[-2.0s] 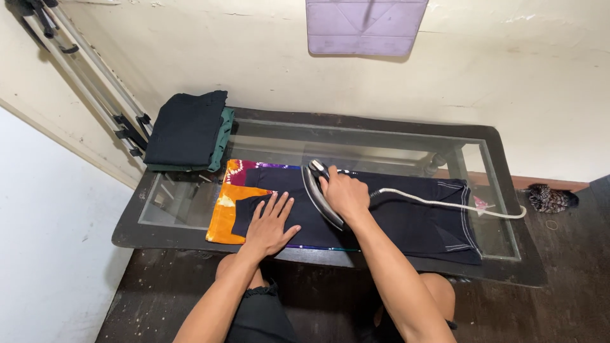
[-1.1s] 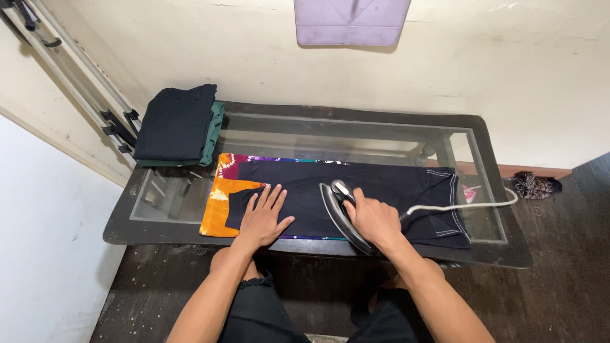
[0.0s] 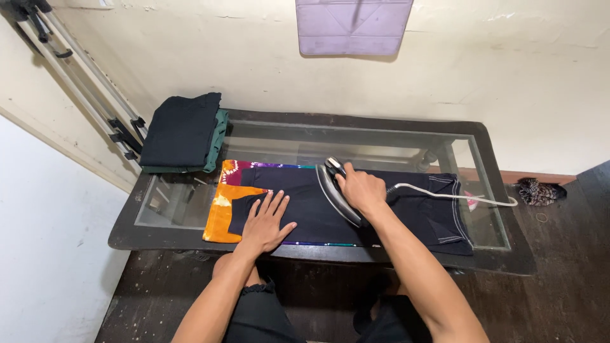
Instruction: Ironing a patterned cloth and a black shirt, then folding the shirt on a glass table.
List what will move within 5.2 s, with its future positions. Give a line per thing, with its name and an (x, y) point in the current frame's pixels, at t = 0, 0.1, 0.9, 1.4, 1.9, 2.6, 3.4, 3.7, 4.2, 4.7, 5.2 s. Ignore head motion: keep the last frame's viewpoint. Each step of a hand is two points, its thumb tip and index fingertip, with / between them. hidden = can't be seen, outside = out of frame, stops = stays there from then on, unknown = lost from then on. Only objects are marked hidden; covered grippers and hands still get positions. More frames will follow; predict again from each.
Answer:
black and silver clothes iron: (342, 192) (347, 196) (374, 204) (375, 187) (402, 219) (388, 191) (397, 215) (397, 211) (394, 189) (399, 211) (397, 193)
right hand: (338, 176)/(349, 174) (344, 180)/(354, 178) (374, 187)/(385, 188) (376, 169)/(389, 166) (405, 202)/(414, 200) (390, 173)/(402, 175) (398, 199)/(410, 200) (397, 192)/(409, 194) (396, 171)/(410, 170) (402, 193)/(413, 195) (400, 175)/(411, 176)

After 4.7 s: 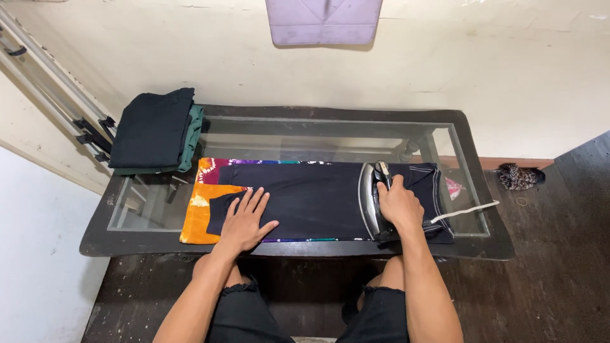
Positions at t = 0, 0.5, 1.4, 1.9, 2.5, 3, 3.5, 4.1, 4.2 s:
black and silver clothes iron: (380, 202) (378, 184) (419, 218) (397, 205) (372, 176) (389, 198) (384, 199) (356, 176) (355, 177)
right hand: (382, 184)/(394, 185) (381, 166)/(392, 166) (425, 210)/(431, 203) (402, 193)/(406, 188) (374, 164)/(383, 161) (397, 188)/(401, 180) (392, 190)/(395, 184) (360, 165)/(366, 160) (361, 165)/(366, 159)

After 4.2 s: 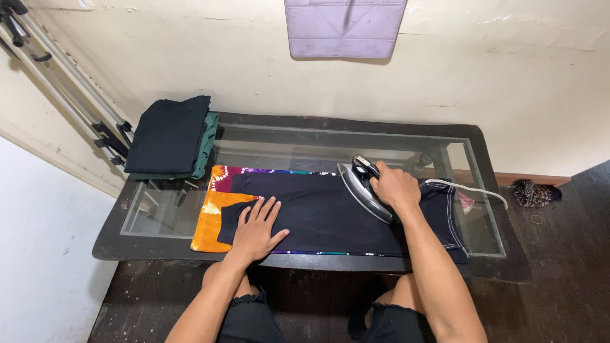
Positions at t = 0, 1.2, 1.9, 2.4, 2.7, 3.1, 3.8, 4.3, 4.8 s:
black and silver clothes iron: (368, 190) (390, 212) (415, 224) (377, 203) (361, 191) (358, 188) (403, 218) (373, 204) (305, 197)
left hand: (287, 230)/(279, 204) (287, 231)/(280, 204) (288, 231)/(280, 204) (287, 231)/(279, 204) (287, 230)/(279, 205) (287, 229)/(279, 205) (286, 229)/(280, 204) (291, 230)/(286, 206) (274, 215)/(266, 199)
right hand: (374, 179)/(379, 172) (399, 204)/(405, 198) (425, 218)/(426, 209) (382, 194)/(386, 190) (364, 178)/(371, 177) (362, 177)/(369, 175) (413, 210)/(417, 206) (377, 196)/(381, 192) (310, 189)/(310, 183)

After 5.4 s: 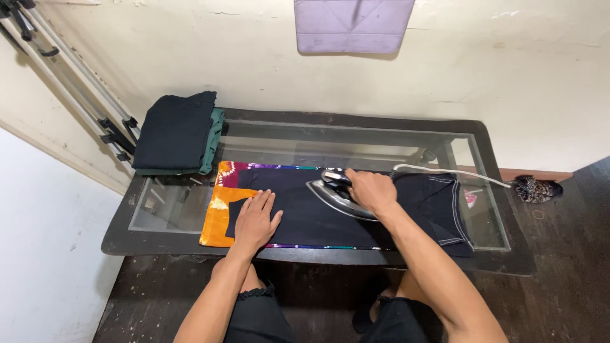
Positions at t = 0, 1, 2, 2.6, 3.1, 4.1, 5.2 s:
black and silver clothes iron: (344, 194) (377, 200) (306, 192) (379, 199) (376, 196) (285, 199) (376, 216)
left hand: (282, 212)/(274, 195) (281, 213)/(273, 196) (280, 212)/(271, 196) (280, 212)/(272, 196) (281, 211)/(272, 194) (241, 202)/(240, 200) (241, 212)/(228, 211)
right hand: (352, 190)/(352, 180) (386, 197)/(391, 188) (318, 188)/(318, 176) (396, 198)/(397, 184) (389, 191)/(396, 185) (296, 191)/(299, 185) (389, 212)/(393, 204)

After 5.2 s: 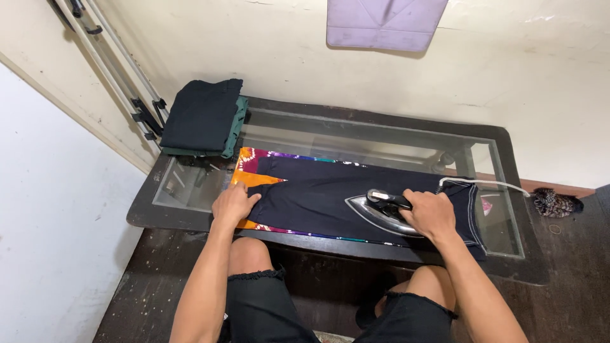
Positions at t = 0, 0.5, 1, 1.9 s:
black and silver clothes iron: (389, 212) (350, 206) (319, 202) (352, 214)
left hand: (258, 197)/(245, 195) (256, 191)/(247, 189) (256, 196)/(254, 179) (260, 196)/(255, 184)
right hand: (402, 209)/(408, 202) (361, 203)/(366, 197) (331, 197)/(335, 190) (366, 212)/(374, 201)

